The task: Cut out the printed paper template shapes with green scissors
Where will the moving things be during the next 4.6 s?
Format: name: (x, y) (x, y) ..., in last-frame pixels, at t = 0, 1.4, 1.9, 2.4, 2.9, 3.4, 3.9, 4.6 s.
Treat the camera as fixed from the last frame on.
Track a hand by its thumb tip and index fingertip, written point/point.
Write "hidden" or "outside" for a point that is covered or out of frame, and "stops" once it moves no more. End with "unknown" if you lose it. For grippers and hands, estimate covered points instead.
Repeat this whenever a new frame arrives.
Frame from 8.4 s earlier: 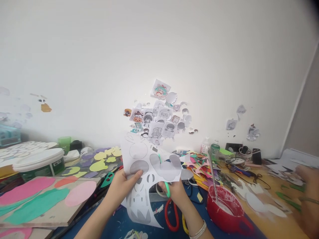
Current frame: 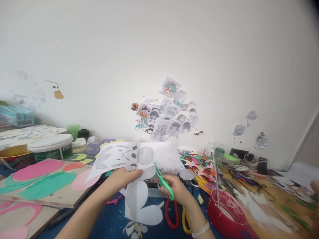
printed paper template sheet: (140, 161) (156, 156) (155, 153) (154, 150) (158, 154) (158, 154) (159, 157) (160, 160)
left hand: (143, 169)/(140, 170) (150, 187)/(153, 179) unknown

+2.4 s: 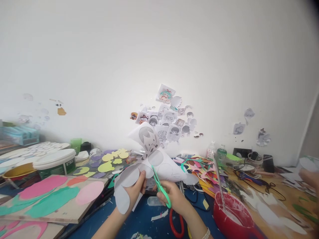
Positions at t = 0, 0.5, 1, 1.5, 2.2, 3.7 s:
printed paper template sheet: (154, 158) (157, 161) (158, 161) (158, 164) (160, 167) (159, 173)
right hand: (157, 194)/(154, 191) (156, 196)/(153, 193) (156, 197)/(152, 195) (155, 195)/(152, 194) (156, 196)/(153, 194) (153, 195)/(149, 195)

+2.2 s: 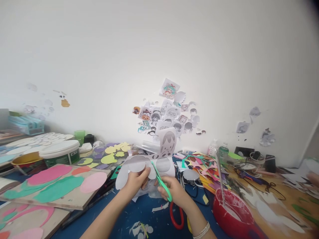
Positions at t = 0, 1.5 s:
left hand: (152, 168)/(147, 178) (149, 162)/(143, 180)

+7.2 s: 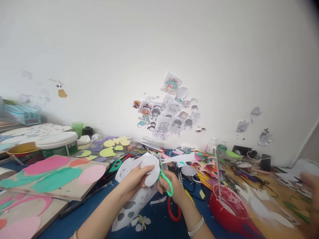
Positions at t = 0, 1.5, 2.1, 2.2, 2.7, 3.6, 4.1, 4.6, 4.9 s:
rounded paper cutout: (150, 169) (147, 171) (147, 173) (147, 173) (146, 176) (141, 178) (139, 176) stops
left hand: (154, 165)/(152, 170) (153, 163)/(149, 179) (154, 163)/(148, 176) (154, 163)/(147, 177) (154, 164)/(148, 177) (152, 166)/(151, 170) (151, 165)/(148, 173) (152, 165)/(148, 175) (151, 167)/(146, 177)
right hand: (160, 180)/(154, 181) (154, 181)/(152, 176) (155, 182)/(153, 177) (156, 182)/(153, 177) (156, 182)/(153, 179) (156, 185)/(153, 180) stops

